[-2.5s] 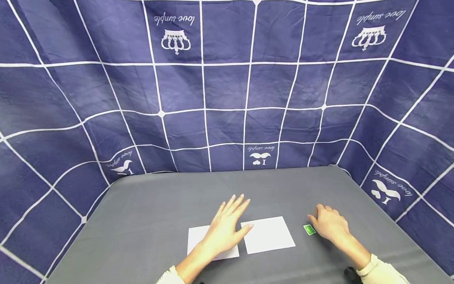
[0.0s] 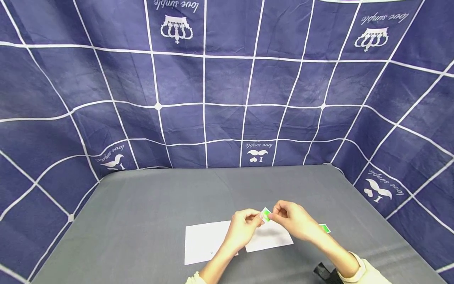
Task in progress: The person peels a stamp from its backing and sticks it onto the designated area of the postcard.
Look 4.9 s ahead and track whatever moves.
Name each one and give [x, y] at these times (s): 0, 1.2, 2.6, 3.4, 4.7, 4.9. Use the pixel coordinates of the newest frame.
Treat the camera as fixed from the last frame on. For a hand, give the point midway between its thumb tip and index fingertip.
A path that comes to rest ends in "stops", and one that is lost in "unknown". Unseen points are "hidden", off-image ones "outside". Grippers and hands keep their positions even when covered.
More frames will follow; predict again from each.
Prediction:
green stamp with white border: [266, 215] [243, 193] [237, 185] [239, 189] [235, 195] [235, 195]
left hand: [263, 219] [240, 202] [235, 193] [235, 194] [232, 198] [231, 199]
right hand: [271, 220] [241, 192] [235, 188] [235, 192] [231, 198] [230, 198]

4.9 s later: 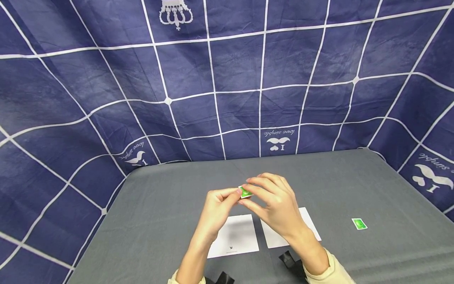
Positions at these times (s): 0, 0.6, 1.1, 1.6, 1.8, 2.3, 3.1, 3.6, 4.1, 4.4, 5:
left hand: [243, 195] [243, 193] [242, 190] [243, 190] [242, 190] [241, 191] [241, 190] [242, 191] [242, 191] [242, 191] [243, 186]
right hand: [240, 196] [242, 193] [242, 193] [243, 191] [243, 191] [244, 192] [244, 194] [245, 193] [245, 193] [245, 193] [249, 186]

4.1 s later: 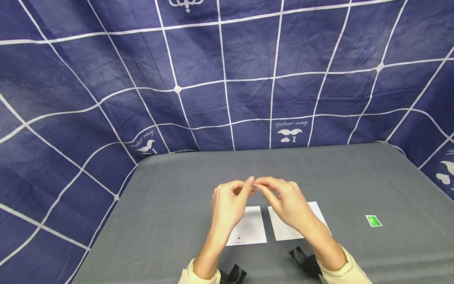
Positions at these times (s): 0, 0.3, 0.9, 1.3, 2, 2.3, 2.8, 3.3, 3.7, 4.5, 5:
green stamp with white border: [254, 185] [254, 185] [257, 180] [255, 188] [256, 189] [256, 189] [261, 187] [265, 184] [265, 186] [259, 177] [257, 178]
left hand: [252, 185] [252, 185] [253, 180] [253, 181] [256, 183] [258, 185] [258, 182] [262, 189] [261, 194] [256, 186] [258, 187]
right hand: [255, 187] [255, 187] [260, 181] [259, 191] [259, 197] [259, 198] [260, 194] [264, 191] [264, 195] [257, 187] [255, 183]

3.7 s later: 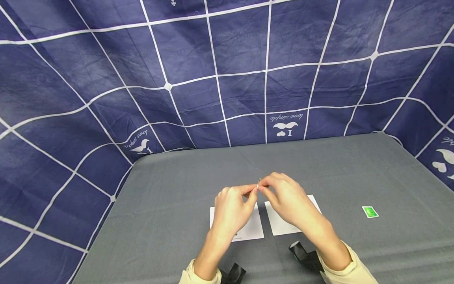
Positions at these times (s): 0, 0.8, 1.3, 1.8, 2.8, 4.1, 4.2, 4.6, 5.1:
green stamp with white border: [259, 183] [252, 174] [250, 176] [251, 176] [252, 175] [254, 173] stops
left hand: [255, 191] [249, 183] stops
right hand: [258, 192] [250, 184] [247, 180] [250, 179] [252, 178] [255, 175] stops

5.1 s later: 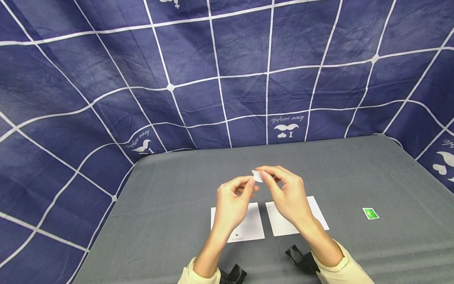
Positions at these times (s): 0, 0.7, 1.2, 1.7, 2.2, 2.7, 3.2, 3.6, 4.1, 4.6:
green stamp with white border: [257, 174] [258, 173] [258, 173] [260, 173] [261, 172] stops
small white backing paper: [258, 177] [258, 178] [258, 178] [259, 178] [258, 179] [259, 178] [258, 178] [243, 173] [226, 168] [184, 170]
right hand: [257, 174] [258, 174] [259, 173] [260, 172] [261, 171] [264, 169] stops

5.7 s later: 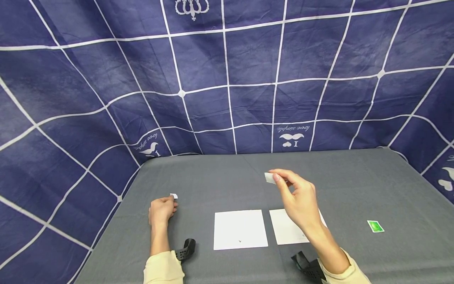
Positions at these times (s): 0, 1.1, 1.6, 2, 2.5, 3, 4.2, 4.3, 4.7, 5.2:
green stamp with white border: [270, 177] [271, 177] [268, 177] [262, 177] [260, 176] [263, 187] [264, 193] stops
left hand: [167, 201] [200, 177] [254, 187] [259, 188] [255, 187] [256, 194] stops
right hand: [272, 176] [272, 175] [269, 176] [262, 181] [258, 187] [262, 182] [263, 194] [263, 195] [263, 198] [265, 194]

